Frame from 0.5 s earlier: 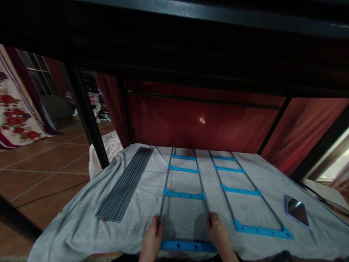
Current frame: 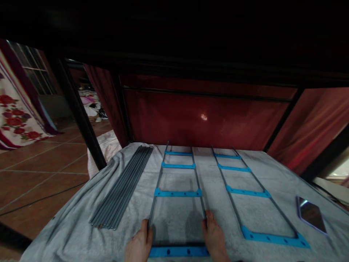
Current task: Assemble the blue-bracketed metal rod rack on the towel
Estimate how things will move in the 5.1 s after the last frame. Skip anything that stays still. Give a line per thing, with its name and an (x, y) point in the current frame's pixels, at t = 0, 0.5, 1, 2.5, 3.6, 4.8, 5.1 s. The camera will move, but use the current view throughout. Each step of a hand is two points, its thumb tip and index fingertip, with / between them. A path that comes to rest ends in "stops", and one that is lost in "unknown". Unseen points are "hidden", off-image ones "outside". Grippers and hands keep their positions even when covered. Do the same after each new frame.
ladder-shaped side frame with blue brackets: (178, 185) (180, 187) (177, 186) (185, 185) (186, 184) (187, 190) (187, 188)
left hand: (147, 230)/(148, 222) (150, 227)/(151, 222) (147, 230)/(147, 224) (155, 224)/(155, 219) (157, 225)/(157, 221) (161, 224)/(160, 220) (162, 224)/(161, 224)
right hand: (207, 223)/(204, 214) (209, 222)/(207, 214) (206, 221)/(203, 213) (212, 222)/(210, 214) (214, 221)/(212, 215) (214, 221)/(215, 214) (209, 221)/(209, 209)

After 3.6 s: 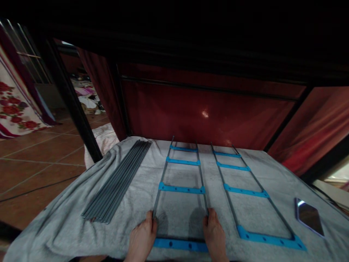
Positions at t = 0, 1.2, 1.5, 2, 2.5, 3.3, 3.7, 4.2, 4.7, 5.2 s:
left hand: (150, 221)/(151, 216) (155, 219)/(154, 215) (156, 220)/(155, 220) (159, 210)/(158, 196) (165, 206)/(163, 195) (165, 202)/(165, 191) (165, 204)/(165, 189) (161, 197)/(164, 188) (158, 223)/(162, 205) (150, 249)/(161, 224)
right hand: (209, 219)/(207, 213) (209, 219)/(210, 211) (204, 218)/(205, 206) (198, 197)/(200, 188) (194, 199)/(199, 190) (194, 159)/(197, 156) (185, 156)/(191, 152) unknown

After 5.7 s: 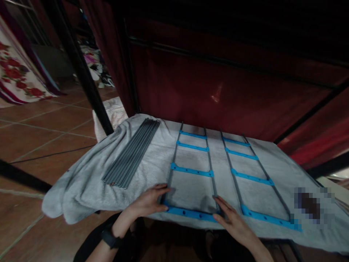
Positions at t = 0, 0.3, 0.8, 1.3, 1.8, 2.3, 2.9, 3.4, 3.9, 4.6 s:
gray metal rod: hidden hidden hidden (144, 149) (152, 143) (150, 150) stops
gray metal rod: hidden hidden hidden hidden hidden (146, 144) (199, 130) (224, 154) (252, 108) (243, 99)
left hand: (165, 205)/(171, 190) (143, 174)/(144, 170) (140, 171)/(139, 170) (139, 167)/(138, 164) (143, 167)/(145, 163) (135, 167)/(136, 167) (173, 166)/(173, 168) (168, 162)/(171, 161) (163, 164)/(161, 158) (174, 171)/(174, 162)
right hand: (217, 215)/(215, 198) (210, 184)/(208, 178) (210, 177)/(206, 172) (212, 176)/(209, 171) (209, 176)/(206, 172) (208, 176)/(205, 172) (209, 173)/(208, 167) (224, 159)/(224, 165) (228, 124)/(229, 132) (219, 127)/(220, 133)

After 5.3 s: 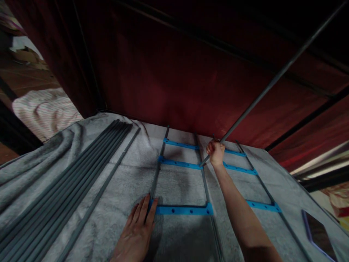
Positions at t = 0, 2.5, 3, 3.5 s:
gray metal rod: (262, 95) (245, 114) stops
gray metal rod: hidden (90, 168) (146, 192) outside
right hand: (212, 142)/(215, 149) (82, 157)/(87, 163) (141, 237)/(140, 228) outside/(340, 241)

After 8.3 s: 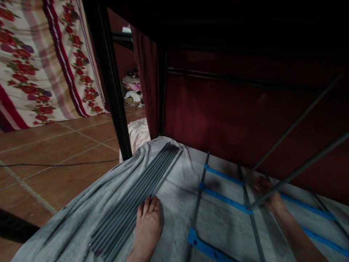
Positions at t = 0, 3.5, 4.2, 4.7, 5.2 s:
ladder-shaped side frame with blue brackets: (224, 226) (152, 211) (148, 205) stops
ladder-shaped side frame with blue brackets: (314, 237) outside hidden hidden hidden
gray metal rod: (303, 169) (248, 240) (227, 224) stops
gray metal rod: (289, 131) (239, 197) (229, 192) stops
left hand: (153, 214)/(159, 202) outside/(189, 250) unknown
right hand: (267, 185)/(263, 187) outside unknown

